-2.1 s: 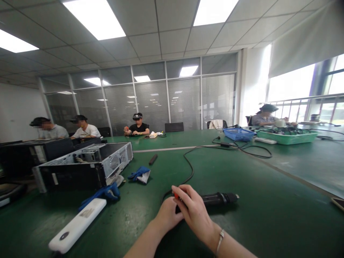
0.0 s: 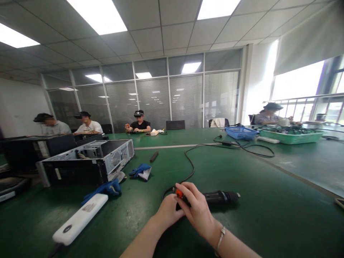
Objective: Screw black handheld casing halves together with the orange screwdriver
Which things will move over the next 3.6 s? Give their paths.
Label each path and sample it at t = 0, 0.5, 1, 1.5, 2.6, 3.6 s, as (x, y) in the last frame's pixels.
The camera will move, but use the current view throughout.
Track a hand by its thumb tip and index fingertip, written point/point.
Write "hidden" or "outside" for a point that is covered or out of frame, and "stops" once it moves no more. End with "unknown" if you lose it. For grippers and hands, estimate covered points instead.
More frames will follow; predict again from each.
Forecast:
orange-handled screwdriver: (180, 195) (179, 196) (178, 195) (179, 194) (184, 189) (197, 244)
black casing half: (206, 196) (206, 196) (206, 196) (205, 196) (207, 195) (196, 198)
right hand: (180, 198)/(175, 185) (180, 199)/(176, 183) (181, 198)/(174, 184) (180, 198)/(174, 184) (186, 197)/(185, 180) (203, 215)/(195, 203)

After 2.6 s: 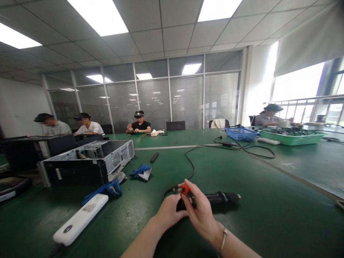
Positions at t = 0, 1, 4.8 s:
orange-handled screwdriver: (184, 190) (200, 246) (200, 246)
corded black electric tool body: (210, 201) (205, 204) (295, 185)
black casing half: (207, 196) (197, 199) hidden
right hand: (186, 198)/(186, 181) (204, 216)/(195, 204) (292, 189)/(292, 189)

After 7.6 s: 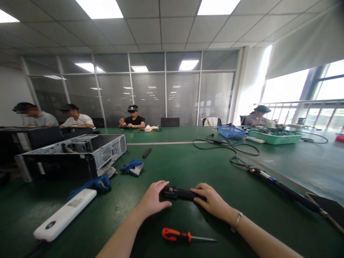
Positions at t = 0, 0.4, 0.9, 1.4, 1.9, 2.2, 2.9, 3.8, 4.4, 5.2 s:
corded black electric tool body: (278, 184) (278, 184) (280, 186) (239, 183) (197, 180) (190, 187) (189, 190) (186, 196) (185, 192) (183, 193)
black casing half: (184, 194) (188, 209) (190, 210) (190, 213) (190, 212) (190, 213) (189, 213) (185, 190) (182, 187) (181, 189)
left hand: (171, 206)/(169, 183) (174, 220)/(173, 204) (174, 224)/(172, 208) (175, 225)/(172, 209) (175, 226)/(172, 209) (175, 227)/(173, 210) (176, 227)/(174, 211) (171, 198)/(172, 185) (165, 193)/(167, 184) (161, 193)/(165, 185)
right hand: (195, 199)/(190, 191) (210, 190)/(209, 186) (284, 193)/(292, 195) unknown

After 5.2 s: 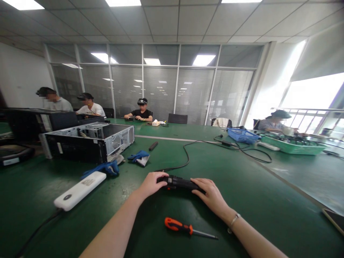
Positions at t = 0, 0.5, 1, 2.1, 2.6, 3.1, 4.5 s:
orange-handled screwdriver: (188, 229) (188, 229) (188, 229) (188, 229) (188, 229) (199, 172) (182, 184)
left hand: (166, 184)/(169, 177) (166, 182)/(170, 175) (167, 182)/(171, 176) (169, 191)/(170, 179) (169, 190)/(172, 177) (175, 192)/(179, 180) (174, 193)/(179, 180)
right hand: (194, 190)/(190, 180) (194, 189)/(191, 179) (193, 190)/(190, 180) (192, 190)/(191, 183) (176, 234)/(174, 215) (198, 174)/(206, 160) (187, 188)/(182, 176)

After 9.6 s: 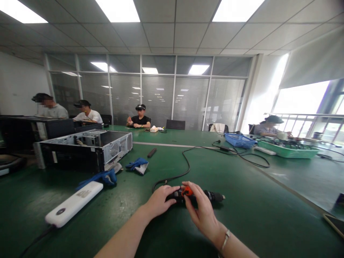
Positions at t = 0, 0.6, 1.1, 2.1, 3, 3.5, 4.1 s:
orange-handled screwdriver: (187, 191) (187, 191) (185, 192) (184, 195) (192, 175) (184, 175) (185, 175)
corded black electric tool body: (193, 199) (193, 198) (193, 199) (193, 200) (191, 199) (187, 198) (185, 197)
right hand: (189, 198)/(188, 184) (190, 197)/(188, 184) (189, 199)/(185, 186) (187, 200)/(185, 186) (192, 180)/(197, 164) (183, 176)/(183, 162) (186, 180)/(188, 166)

